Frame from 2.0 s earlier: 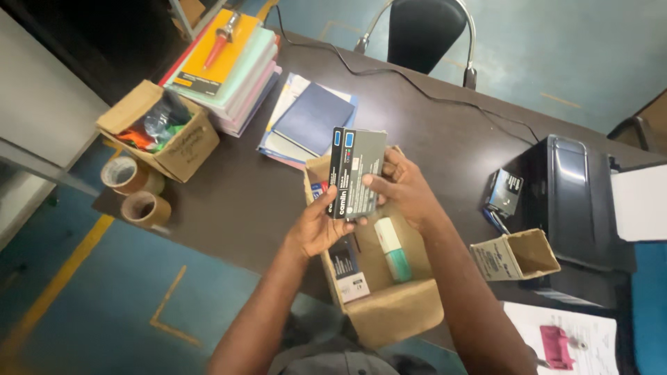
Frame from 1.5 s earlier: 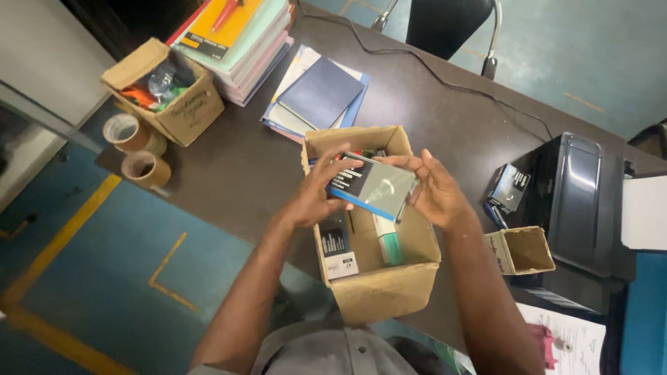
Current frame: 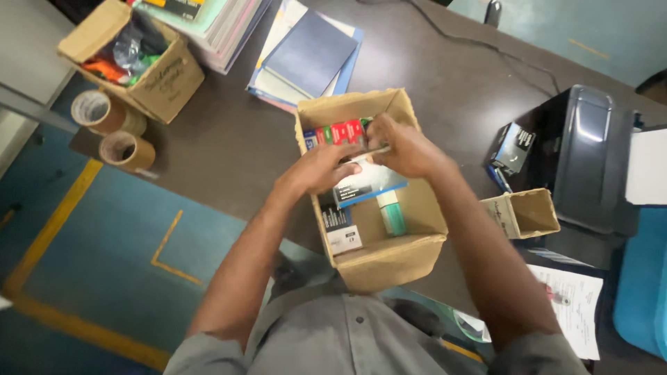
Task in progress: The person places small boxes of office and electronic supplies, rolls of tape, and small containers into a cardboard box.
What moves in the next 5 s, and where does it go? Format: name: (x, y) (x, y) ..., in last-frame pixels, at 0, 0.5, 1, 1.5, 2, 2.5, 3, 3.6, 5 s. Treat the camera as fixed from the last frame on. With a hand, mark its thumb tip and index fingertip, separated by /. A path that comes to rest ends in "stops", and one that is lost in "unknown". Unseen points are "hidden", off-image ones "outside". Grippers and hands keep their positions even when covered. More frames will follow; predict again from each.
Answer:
black Camlin marker box: (369, 179) (369, 147) (344, 195) (337, 194) (329, 145) stops
large open cardboard box: (371, 190) (371, 190) (371, 190) (371, 190) (371, 190) (370, 170) (351, 143) (343, 143) (327, 151)
brown tape roll with white core: (96, 110) (96, 110) (96, 110) (96, 110) (96, 110) (96, 110) (96, 110) (96, 110) outside
left hand: (361, 171)/(363, 149) (354, 153)/(347, 127) (310, 132)/(312, 107) (307, 133)/(311, 111) (307, 134)/(294, 100) (312, 169)/(305, 132) (337, 92)/(335, 62) (270, 131)/(254, 103) (50, 128)/(36, 125)
right hand: (373, 159)/(373, 130) (379, 148)/(377, 137) (347, 190)/(347, 181) (349, 201)/(347, 193) (359, 162)/(359, 151) (420, 162)/(433, 119) (345, 206)/(347, 202) (308, 204)/(299, 198) (103, 135)/(102, 116)

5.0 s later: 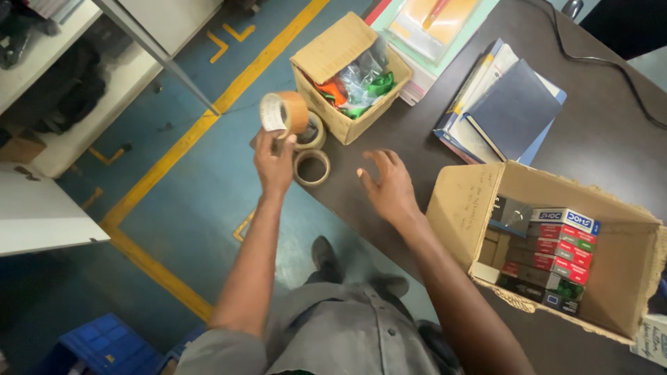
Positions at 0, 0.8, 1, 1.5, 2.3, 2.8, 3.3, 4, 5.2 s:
brown tape roll with white core: (283, 112) (298, 136) (328, 140) (421, 157) (584, 230) (594, 242) (528, 250) (468, 250) hidden
wide brown tape roll: (312, 168) (348, 177) (374, 166) (512, 189) (592, 245) stops
left hand: (293, 140)/(284, 134) (304, 160)/(294, 155) (336, 163)/(326, 158) (425, 190)/(419, 179) (581, 260)/(568, 243) (578, 271)/(581, 252) (530, 229)/(544, 193) (523, 232)/(544, 208) (336, 162)/(307, 138)
right hand: (360, 174)/(366, 155) (347, 191)/(357, 179) (378, 183)/(380, 178) (526, 226)/(532, 230) (609, 271)/(627, 263) (631, 292)/(659, 258) (554, 281)/(548, 266) (487, 267)/(479, 255) (389, 169)/(382, 160)

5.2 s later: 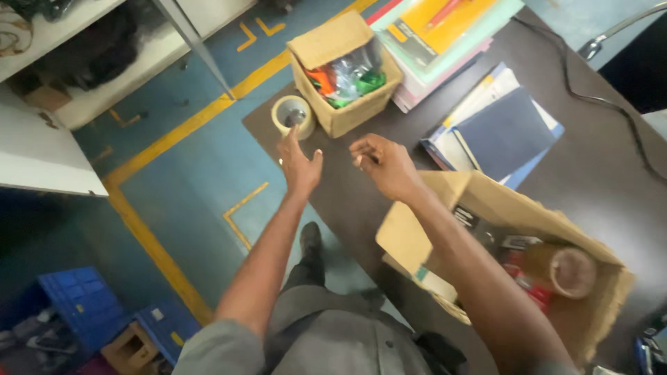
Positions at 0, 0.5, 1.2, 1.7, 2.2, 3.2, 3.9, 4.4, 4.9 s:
narrow clear tape roll: (294, 117) (291, 118) (334, 84) (551, 190) (580, 225) (515, 261) (475, 275) stops
narrow clear tape roll with orange label: hidden (293, 117) (328, 108) (538, 225) (564, 254) (641, 322) outside stops
wide pale yellow tape roll: (293, 116) (293, 119) (331, 98) (533, 211) (562, 243) (630, 307) (660, 327) stops
left hand: (320, 151)/(293, 123) (283, 122)/(281, 108) (312, 108)/(310, 73) (524, 218)/(530, 165) (559, 244)/(551, 192) (507, 259)/(525, 249) (474, 277)/(479, 271) (462, 273)/(471, 267) (499, 282)/(491, 277)
right hand: (359, 159)/(354, 150) (300, 135)/(318, 125) (333, 125)/(356, 102) (552, 231)/(557, 205) (583, 257)/(591, 235) (648, 302)/(666, 300) (659, 319)/outside (662, 319)/outside outside

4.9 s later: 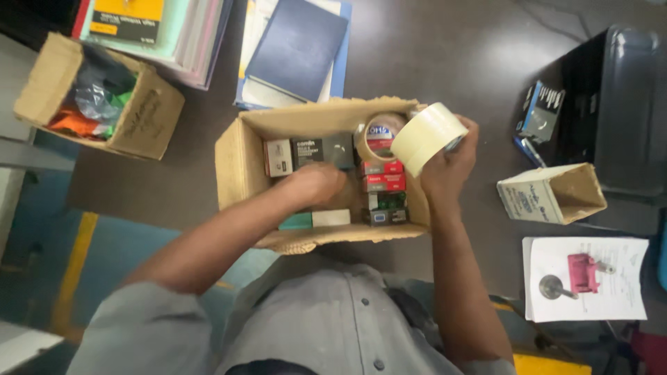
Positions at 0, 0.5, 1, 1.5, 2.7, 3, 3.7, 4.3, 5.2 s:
narrow clear tape roll: (335, 194) (327, 196) (318, 198) (318, 198) (318, 198) (318, 198) (318, 198) (318, 198) hidden
narrow clear tape roll with orange label: (436, 146) (350, 154) (314, 169) (251, 143) (435, 245) (501, 278) (511, 257) (473, 236) (486, 319)
wide pale yellow tape roll: (427, 138) (337, 149) (302, 164) (249, 144) (420, 235) (491, 265) (497, 258) (453, 230) (478, 303)
clear plastic wrapper: hidden (320, 130) (284, 147) (251, 131) (395, 219) (450, 284) (452, 296) (429, 296) (560, 363)
left hand: (334, 189)/(330, 189) (313, 151)/(334, 147) (275, 170)/(287, 160) (273, 182)/(257, 159) (391, 253)/(386, 236) (458, 274)/(457, 245) (439, 318)/(440, 306) (445, 255)/(457, 238) (489, 307)/(494, 298)
right hand: (433, 125)/(449, 115) (348, 139)/(349, 119) (299, 153)/(312, 129) (272, 152)/(281, 146) (412, 219)/(422, 184) (465, 252)/(495, 222) (492, 258)/(477, 244) (445, 273)/(439, 257) (575, 355)/(595, 362)

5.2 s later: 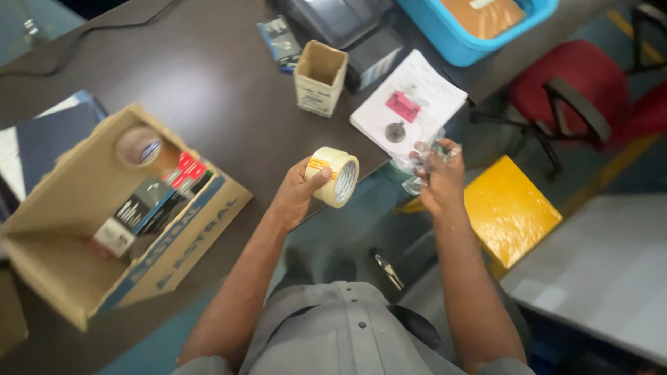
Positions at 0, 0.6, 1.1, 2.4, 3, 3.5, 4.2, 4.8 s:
narrow clear tape roll with orange label: (342, 179) (409, 219) (375, 243) (366, 266) (371, 259) (390, 257) (468, 233) (379, 217)
wide pale yellow tape roll: (327, 174) (399, 211) (367, 237) (364, 259) (367, 253) (384, 254) (457, 229) (350, 219)
clear plastic wrapper: (425, 165) (436, 202) (379, 221) hidden hidden hidden hidden hidden
left hand: (329, 169)/(337, 162) (406, 211)/(407, 206) (376, 236)/(371, 235) (369, 261)/(358, 258) (378, 254)/(364, 254) (396, 257)/(382, 252) (470, 239)/(461, 226) (365, 229)/(352, 208)
right hand: (425, 151)/(438, 143) (447, 209)/(447, 204) (384, 222)/(382, 220) (347, 253)/(348, 253) (362, 254)/(368, 240) (396, 254)/(396, 248) (478, 234)/(476, 229) (390, 227)/(374, 202)

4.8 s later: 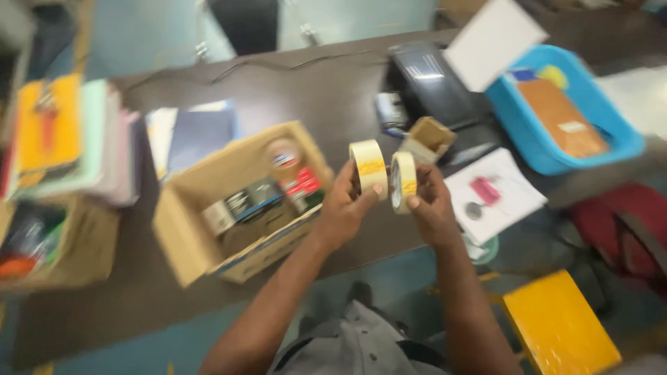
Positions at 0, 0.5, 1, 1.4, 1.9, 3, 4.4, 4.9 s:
narrow clear tape roll with orange label: (403, 182) (230, 100) (227, 123) (251, 137) (255, 137) (206, 107) hidden hidden
wide pale yellow tape roll: (368, 170) (141, 89) (132, 68) (146, 63) (151, 66) (195, 63) (106, 93) (114, 97)
left hand: (380, 188)/(376, 159) (170, 109)/(153, 85) (157, 86)/(143, 66) (171, 84)/(155, 72) (175, 88)/(161, 76) (207, 96)/(199, 80) (100, 100)/(117, 55) (89, 76)/(110, 60)
right hand: (411, 198)/(406, 166) (235, 120)/(233, 61) (245, 136)/(208, 112) (267, 145)/(241, 133) (272, 143)/(249, 139) (215, 79)/(215, 78) (100, 135)/(114, 62) (111, 129)/(99, 70)

